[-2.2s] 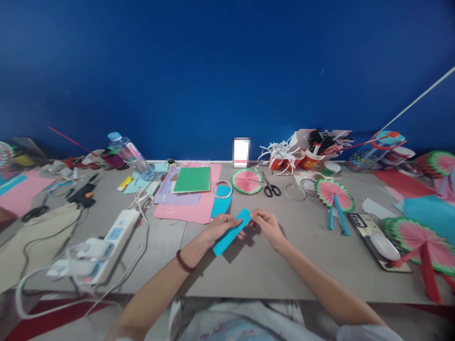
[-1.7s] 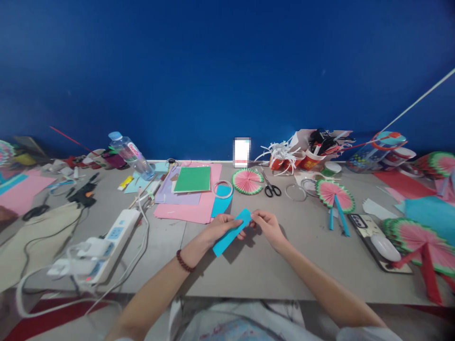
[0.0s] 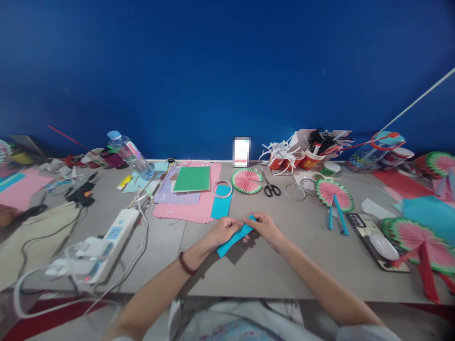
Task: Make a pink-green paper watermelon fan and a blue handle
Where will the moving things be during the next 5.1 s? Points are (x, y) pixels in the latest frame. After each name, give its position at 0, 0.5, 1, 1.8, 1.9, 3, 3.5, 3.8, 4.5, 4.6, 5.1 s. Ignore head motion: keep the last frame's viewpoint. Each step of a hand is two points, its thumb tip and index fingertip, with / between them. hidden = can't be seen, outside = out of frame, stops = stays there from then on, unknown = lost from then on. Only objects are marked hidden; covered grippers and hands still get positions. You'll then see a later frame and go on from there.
blue paper strip: (237, 237) (244, 223) (244, 223) (246, 215) (248, 216) (248, 218) (250, 219) (249, 222) (257, 215) stops
left hand: (246, 222)/(250, 233) (246, 221)/(246, 228) (246, 224)/(246, 228) (246, 219)/(246, 224) (248, 221)/(249, 225) (248, 222)/(248, 226) (251, 223)/(252, 228) stops
right hand: (243, 219)/(245, 228) (253, 210)/(255, 217) (252, 210)/(254, 215) (251, 212)/(249, 219) (247, 214)/(247, 221) (273, 195)/(263, 197) (246, 215)/(252, 225) (245, 215)/(251, 228) (256, 206)/(257, 213) stops

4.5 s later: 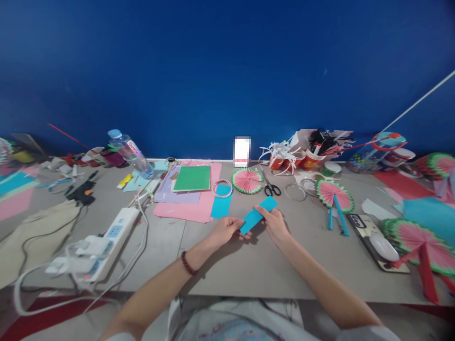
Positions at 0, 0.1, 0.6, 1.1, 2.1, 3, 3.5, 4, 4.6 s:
blue paper strip: (257, 215) (257, 215) (257, 215) (269, 204) (252, 218) (247, 207) (251, 207) (246, 203) (246, 207)
left hand: (248, 219)/(251, 228) (249, 220)/(250, 229) (248, 220)/(250, 229) (240, 219)/(244, 209) (244, 220)/(244, 224) (238, 213)/(233, 203) (240, 213)/(237, 218) (237, 211)/(234, 218) (233, 207)/(231, 213)
right hand: (256, 206)/(257, 212) (256, 206)/(257, 212) (257, 206)/(256, 212) (269, 198)/(270, 202) (249, 213)/(251, 219) (250, 213)/(249, 206) (248, 213)/(251, 213) (264, 201)/(265, 197) (261, 205)/(262, 204)

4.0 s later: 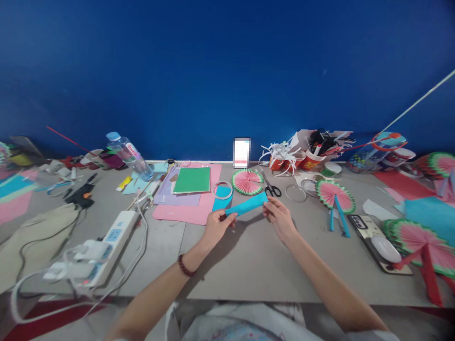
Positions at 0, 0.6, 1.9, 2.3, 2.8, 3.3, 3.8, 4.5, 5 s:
blue paper strip: (247, 206) (247, 209) (239, 240) (234, 237) (237, 237) (241, 227) (246, 212) (247, 213) (232, 259)
left hand: (238, 214)/(234, 221) (233, 210)/(232, 216) (236, 215)/(244, 224) (243, 229)/(249, 235) (244, 236)/(245, 237) (245, 235)/(242, 237) (233, 212)/(234, 219) (221, 214)/(227, 215) (247, 245)/(251, 244)
right hand: (265, 203)/(266, 199) (262, 208)/(262, 206) (263, 229)/(261, 232) (252, 226)/(245, 216) (256, 222)/(257, 226) (251, 220)/(253, 222) (260, 212)/(256, 208) (269, 213)/(267, 215) (256, 241)/(250, 247)

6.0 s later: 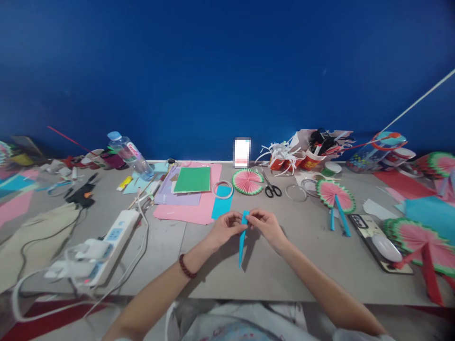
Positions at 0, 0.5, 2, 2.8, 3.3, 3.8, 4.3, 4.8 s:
left hand: (249, 227)/(244, 221) (246, 220)/(242, 223) (243, 220)/(240, 224) (244, 221)/(238, 230) (248, 222)/(245, 224) (250, 226)/(250, 233) (250, 226)/(252, 225) (249, 226)/(250, 224)

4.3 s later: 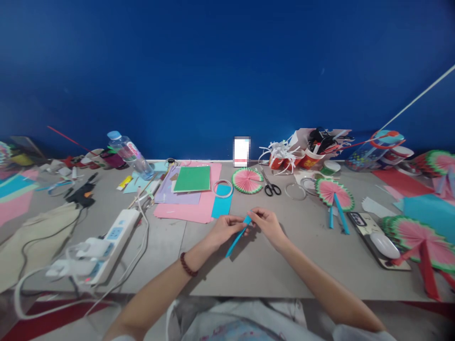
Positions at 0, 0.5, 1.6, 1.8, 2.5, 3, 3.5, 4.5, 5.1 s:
blue paper strip: (238, 237) (237, 235) (236, 235) (236, 235) (237, 235) (238, 233) (239, 232) (243, 227) (243, 224)
left hand: (249, 224)/(251, 223) (249, 224)/(249, 223) (247, 225)/(247, 226) (247, 225)/(247, 225) (247, 225)/(246, 225) (247, 224)/(245, 230) (248, 225)/(247, 230) (247, 223)/(247, 234) (247, 223)/(245, 230)

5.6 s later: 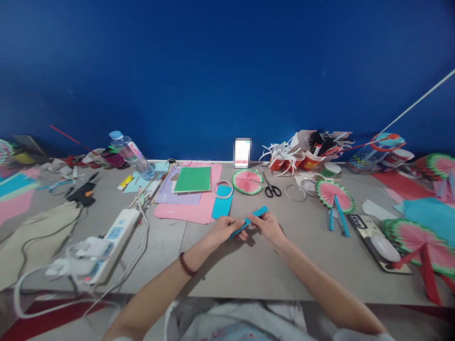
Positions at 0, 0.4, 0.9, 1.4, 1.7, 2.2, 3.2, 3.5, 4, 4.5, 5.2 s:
blue paper strip: (247, 222) (248, 221) (249, 220) (251, 218) (252, 217) (252, 216) (258, 213) (259, 213) (250, 210) (245, 212) (245, 204)
left hand: (248, 221)/(248, 232) (248, 222)/(247, 234) (247, 224)/(244, 233) (250, 223)/(249, 231) (249, 222)/(249, 231) (248, 222)/(246, 233) (246, 219)/(246, 224) (245, 218)/(245, 223) (239, 213)/(237, 213) (239, 213)/(236, 213) (231, 206)/(231, 204)
right hand: (247, 215)/(253, 224) (248, 213)/(254, 224) (248, 214)/(253, 224) (244, 218)/(249, 229) (246, 214)/(252, 223) (247, 213)/(250, 223) (245, 216)/(245, 223) (244, 217)/(244, 224) (253, 209)/(254, 215) (257, 209)/(255, 208) (260, 208)/(257, 205)

